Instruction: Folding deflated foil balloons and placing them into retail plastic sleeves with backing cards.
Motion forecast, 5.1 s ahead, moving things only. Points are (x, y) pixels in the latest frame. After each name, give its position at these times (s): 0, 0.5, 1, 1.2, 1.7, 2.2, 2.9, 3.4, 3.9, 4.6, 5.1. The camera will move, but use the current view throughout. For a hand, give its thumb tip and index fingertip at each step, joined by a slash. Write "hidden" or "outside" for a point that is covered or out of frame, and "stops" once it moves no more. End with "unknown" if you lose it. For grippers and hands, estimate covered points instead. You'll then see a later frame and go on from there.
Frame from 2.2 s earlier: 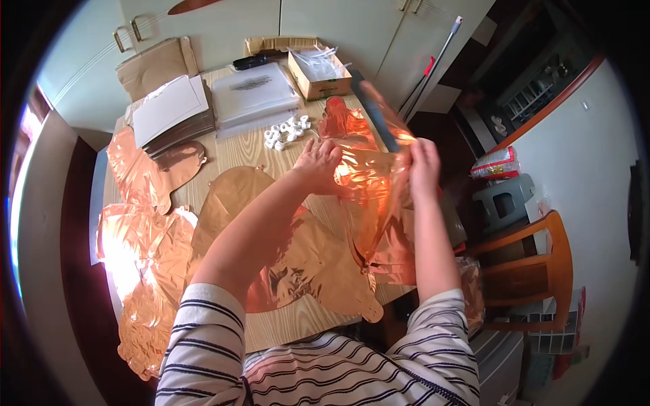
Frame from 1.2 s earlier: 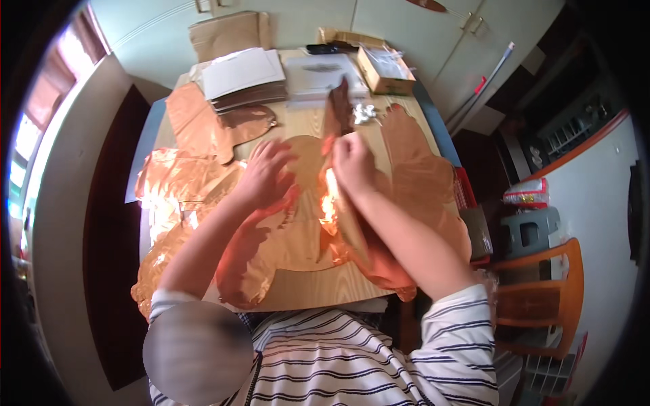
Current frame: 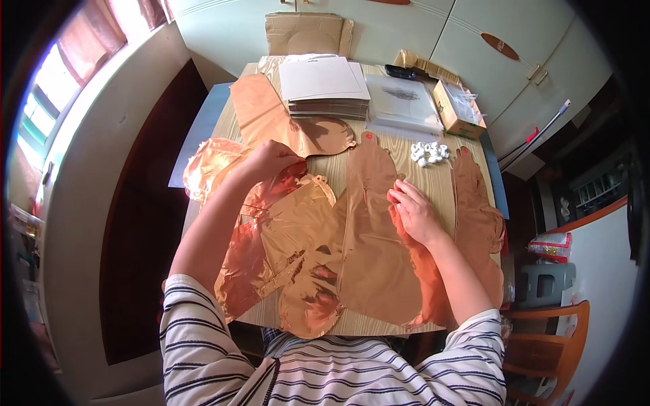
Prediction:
copper foil L balloon with red valve dot: (274, 124) (273, 122) (273, 120) (273, 118) (272, 119) (273, 119) (286, 124) (287, 110) (204, 62) (336, 125) (393, 242)
left hand: (295, 161)/(294, 161) (297, 160)/(291, 157) (289, 165)/(289, 146) (290, 163)/(290, 149) (292, 160)/(290, 146) (291, 163)/(295, 148) (289, 123)/(283, 123) (281, 98)/(274, 100) (167, 30)/(170, 44) (320, 134)/(323, 121) (350, 302)/(363, 273)
right hand: (399, 205)/(393, 191) (344, 176)/(342, 170) (303, 147)/(305, 148) (301, 144)/(302, 146) (296, 146)/(302, 149) (297, 157)/(301, 154) (294, 160)/(303, 146) (301, 137)/(303, 128) (300, 157)/(307, 134) (339, 129)/(342, 119) (462, 266)/(462, 258)

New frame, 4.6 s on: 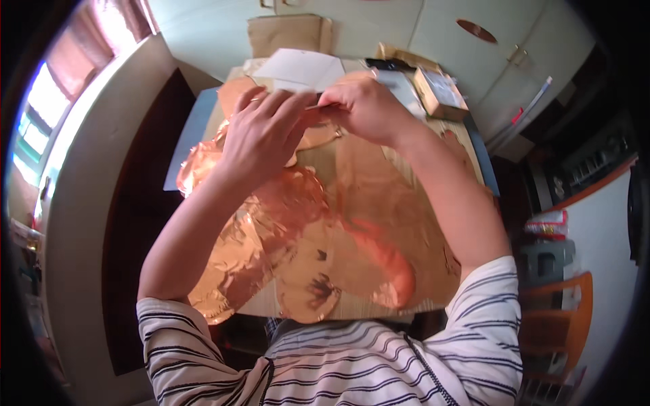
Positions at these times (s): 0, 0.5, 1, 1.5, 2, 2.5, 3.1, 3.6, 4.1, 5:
copper foil L balloon with red valve dot: (320, 114) (383, 218) (377, 232) (374, 236) (376, 241) (381, 239) (387, 243) (387, 230) stops
left hand: (305, 121)/(306, 108) (349, 287)/(359, 257) (346, 292)/(347, 266) (329, 259)/(332, 243) (351, 266)/(357, 249) (352, 270)/(364, 249) (365, 274)/(376, 253) (388, 273)/(399, 263) (375, 275)/(396, 249) (383, 251)/(394, 237)
right hand: (323, 117)/(325, 107) (454, 236)/(452, 226) (407, 304)/(408, 296) (407, 307)/(407, 300) (405, 312)/(404, 303) (430, 307)/(412, 314) (428, 303)/(423, 306) (426, 301)/(429, 302) (392, 320)/(395, 311) (400, 283)/(405, 261)

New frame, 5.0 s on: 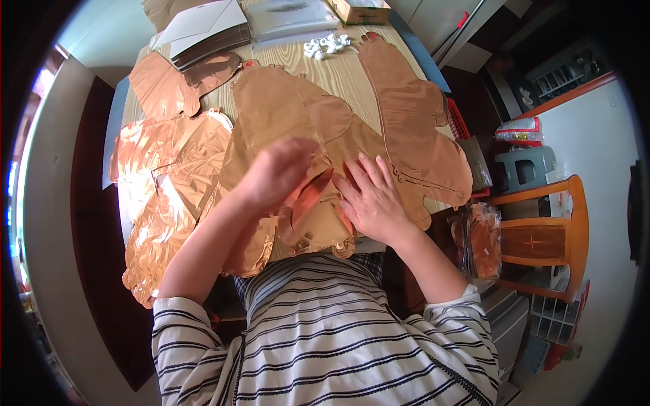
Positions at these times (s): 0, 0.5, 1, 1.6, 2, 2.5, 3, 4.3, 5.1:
copper foil L balloon with red valve dot: (305, 142) (303, 150) (302, 152) (305, 155) (300, 159) stops
left hand: (306, 168)/(316, 150) (326, 193)/(335, 176) (331, 199)/(341, 184) (298, 170)/(296, 142) (297, 174)/(297, 144) (298, 175)/(297, 144) (299, 174)/(297, 144) (267, 174)/(265, 153) (299, 153)/(297, 131)
right hand: (341, 202)/(339, 175) (347, 213)/(341, 185) (359, 243)/(352, 232) (363, 247)/(357, 237) (362, 117)/(371, 108) (352, 115)/(362, 112) (329, 121)/(325, 113) (323, 142)/(313, 114) (326, 141)/(319, 111)

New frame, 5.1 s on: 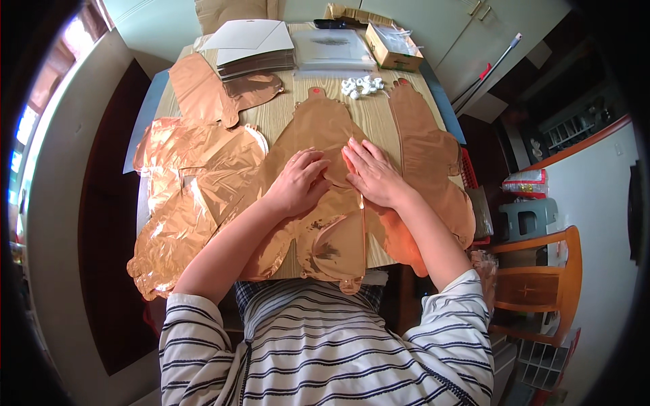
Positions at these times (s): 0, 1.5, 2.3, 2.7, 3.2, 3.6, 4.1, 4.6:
wide V-shaped copper foil balloon: (384, 221) (343, 216) (327, 214) (325, 212) (323, 202) (319, 206) (309, 213) (326, 212)
left hand: (326, 183)/(328, 163) (332, 190)/(337, 164) (326, 161)/(331, 148) (346, 162)/(355, 151) (350, 133)/(351, 121) (295, 190)/(292, 179) (253, 279)/(257, 279) (302, 245)/(304, 235)
right hand: (350, 176)/(348, 147) (344, 274)/(354, 272) (345, 199)/(354, 164) (343, 201)/(355, 164) (344, 230)/(350, 189) (347, 236)/(350, 194) (351, 244)/(350, 202) (356, 236)/(348, 203)

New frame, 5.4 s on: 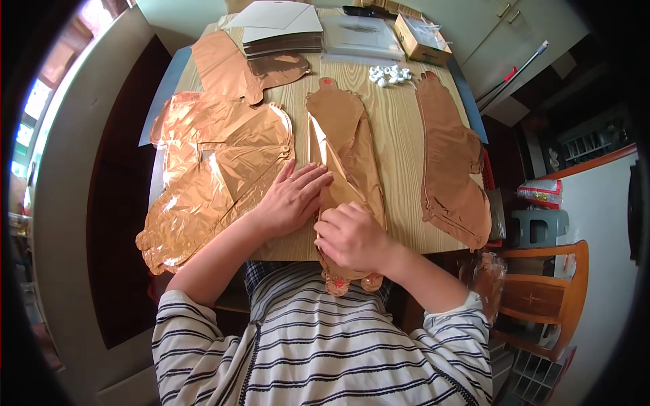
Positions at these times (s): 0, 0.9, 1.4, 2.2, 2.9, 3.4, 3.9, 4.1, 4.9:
left hand: (321, 201)/(330, 175) (314, 141)/(316, 128) (317, 145)/(319, 125) (338, 221)/(328, 171) (320, 183)/(331, 152) (319, 164)/(326, 130) (314, 119)/(313, 94) (334, 171)/(322, 133) (339, 177)/(320, 133)
right hand: (322, 240)/(323, 228) (317, 239)/(312, 212) (336, 246)/(332, 222) (352, 221)/(350, 198) (316, 232)/(317, 214) (316, 249)/(317, 219) (314, 248)/(318, 218) (327, 226)/(333, 196) (355, 213)/(370, 174)

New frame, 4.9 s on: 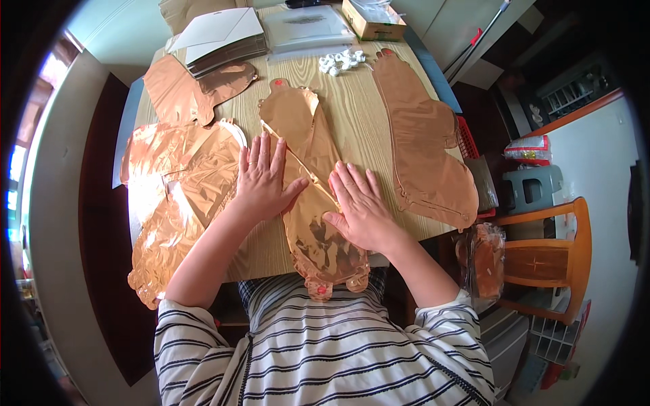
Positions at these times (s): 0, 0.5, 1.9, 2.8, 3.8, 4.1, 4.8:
wide V-shaped copper foil balloon: (313, 198) (315, 205) (307, 175) (308, 172) (329, 265) (320, 269) (308, 225)
FALL backing card with white reverse: (208, 28) (208, 28) (208, 28) (188, 14) (319, 197) (308, 206) (306, 218)
left hand: (305, 180)/(278, 139) (327, 179)/(322, 146) (243, 52)/(244, 45) (190, 29)/(192, 23) (299, 297)/(309, 271) (284, 284)/(293, 248) (276, 257)/(267, 252)
right hand: (327, 215)/(336, 171) (325, 216)/(336, 173) (341, 236)/(348, 201) (359, 206)/(358, 187) (379, 257)/(357, 226) (364, 254)/(346, 231) (340, 239)/(352, 226)

